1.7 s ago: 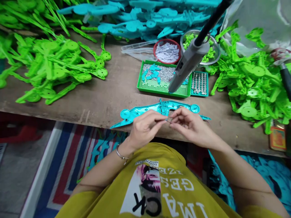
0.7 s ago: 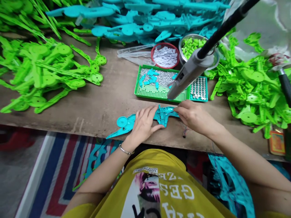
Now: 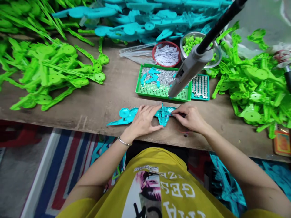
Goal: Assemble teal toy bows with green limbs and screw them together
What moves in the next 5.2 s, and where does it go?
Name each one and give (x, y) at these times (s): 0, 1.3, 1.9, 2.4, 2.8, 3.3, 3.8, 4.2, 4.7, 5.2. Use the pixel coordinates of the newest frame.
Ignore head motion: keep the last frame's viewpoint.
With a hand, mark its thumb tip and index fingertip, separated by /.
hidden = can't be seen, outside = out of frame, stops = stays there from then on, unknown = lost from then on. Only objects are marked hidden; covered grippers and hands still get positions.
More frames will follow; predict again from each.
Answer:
teal toy bow body half: (163, 114) (165, 118) (164, 119) (165, 119) (165, 120) (163, 121) (163, 121) (167, 120) (166, 120) (168, 120)
thin red wire with LED: (171, 114) (170, 120) (166, 120) (166, 119) (165, 119) (161, 119) (153, 119) (154, 120) (154, 121) (152, 119)
left hand: (163, 126)/(163, 107) (163, 119)/(160, 119) (159, 120)/(159, 119) (159, 119)/(158, 119) (160, 118)/(159, 120) (154, 117)/(158, 119) (146, 118)/(149, 119) (152, 120)/(152, 122) stops
right hand: (175, 114)/(171, 115) (176, 122)/(172, 122) (173, 122)/(169, 121) (170, 121)/(167, 120) (169, 121)/(166, 120) (163, 124)/(164, 119) (172, 121)/(168, 117) (174, 119)/(172, 111) (172, 120)/(171, 113) (176, 115)/(173, 113)

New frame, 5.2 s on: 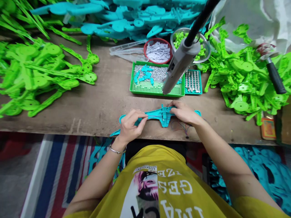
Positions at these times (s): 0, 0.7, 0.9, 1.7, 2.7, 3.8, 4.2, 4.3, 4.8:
teal toy bow body half: (164, 115) (183, 116) stops
green bow limb: hidden (78, 75) (78, 75) (78, 75) (106, 83) (133, 115) (131, 116) stops
thin red wire with LED: (148, 116) (129, 117) (129, 116) (134, 112) (160, 110) (157, 109) (156, 110) (153, 111) (136, 115)
left hand: (146, 118)/(147, 119) (121, 120)/(119, 118) (121, 118)/(119, 116) (127, 113)/(125, 113) (109, 95)/(114, 91) (141, 128)/(149, 120) (148, 140)/(144, 115) (147, 135)/(141, 114) (136, 124)/(133, 123)
right hand: (172, 110)/(169, 109) (183, 136)/(183, 133) (180, 130)/(182, 130) (182, 116)/(181, 110) (160, 107)/(159, 107) (156, 108)/(154, 109) (156, 109)/(154, 109) (153, 111)/(151, 110) (134, 119)/(131, 111)

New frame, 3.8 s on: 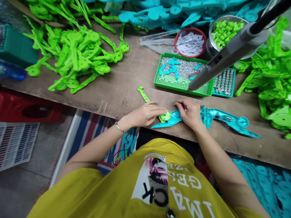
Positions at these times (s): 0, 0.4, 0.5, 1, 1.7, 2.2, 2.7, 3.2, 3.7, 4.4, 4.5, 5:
thin red wire with LED: (177, 104) (176, 104) (174, 105) (158, 106) (156, 109) (157, 104) (157, 108) (155, 110) hidden hidden hidden hidden
left hand: (159, 120)/(168, 114) (164, 132)/(165, 107) (164, 127)/(162, 107) (155, 115)/(153, 113) (146, 115)/(146, 109) (152, 113)/(148, 106) (156, 111)/(150, 107) (156, 112)/(150, 107) (155, 115)/(149, 107) (148, 110)/(144, 104) (148, 110)/(144, 102) (151, 109)/(144, 104)
right hand: (177, 103)/(175, 103) (177, 104)/(175, 104) (175, 105)/(172, 104) (155, 110)/(152, 102) (154, 109)/(157, 111) (155, 109)/(157, 111) (158, 111)/(157, 110) (158, 116)/(154, 112) (155, 114)/(149, 107) (150, 106)/(148, 108) (149, 106)/(147, 108) (145, 105)/(139, 100)

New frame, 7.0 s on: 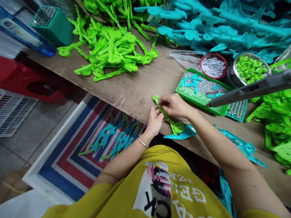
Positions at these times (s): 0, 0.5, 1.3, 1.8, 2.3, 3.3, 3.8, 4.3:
left hand: (165, 114)/(161, 107) (166, 113)/(161, 109) (166, 113)/(161, 105) (166, 113)/(161, 106) (166, 112)/(161, 107) (174, 120)/(158, 100) (174, 120)/(155, 99) (175, 120)/(153, 98)
right hand: (164, 107)/(159, 107) (164, 108)/(157, 106) (162, 105)/(158, 105) (164, 110)/(159, 104) (174, 104)/(168, 97) (177, 126)/(174, 125) (179, 123)/(178, 125) (178, 123)/(178, 126)

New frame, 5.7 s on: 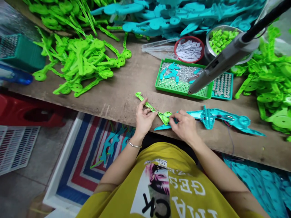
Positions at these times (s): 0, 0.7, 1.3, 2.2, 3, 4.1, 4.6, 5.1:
left hand: (158, 112)/(148, 99) (172, 127)/(171, 117) (172, 127)/(173, 116) (173, 127)/(176, 115) (172, 127)/(177, 117) (171, 125)/(177, 115) (152, 81)/(157, 76) (154, 57)/(159, 51)
right hand: (171, 117)/(170, 119) (173, 115)/(171, 116) (177, 116)/(175, 116) (184, 114)/(179, 115) (188, 115)/(180, 115) (196, 112)/(190, 114) stops

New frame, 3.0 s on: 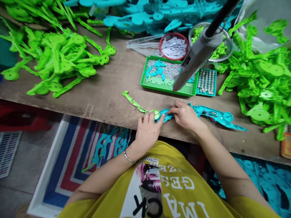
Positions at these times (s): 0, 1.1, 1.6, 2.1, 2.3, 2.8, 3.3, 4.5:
green bow limb: (140, 108) (139, 105) (134, 105) stops
translucent plastic limb insert: hidden hidden hidden (142, 43) (132, 47) (128, 105) (123, 106) (139, 108)
left hand: (159, 125)/(164, 115) (158, 123)/(164, 113) (136, 79)/(142, 74) (140, 54)/(145, 49) (127, 57)/(124, 43) (123, 114)/(131, 106) (125, 106)/(119, 101) (140, 109)/(125, 94)
right hand: (175, 113)/(167, 113) (182, 110)/(177, 111) stops

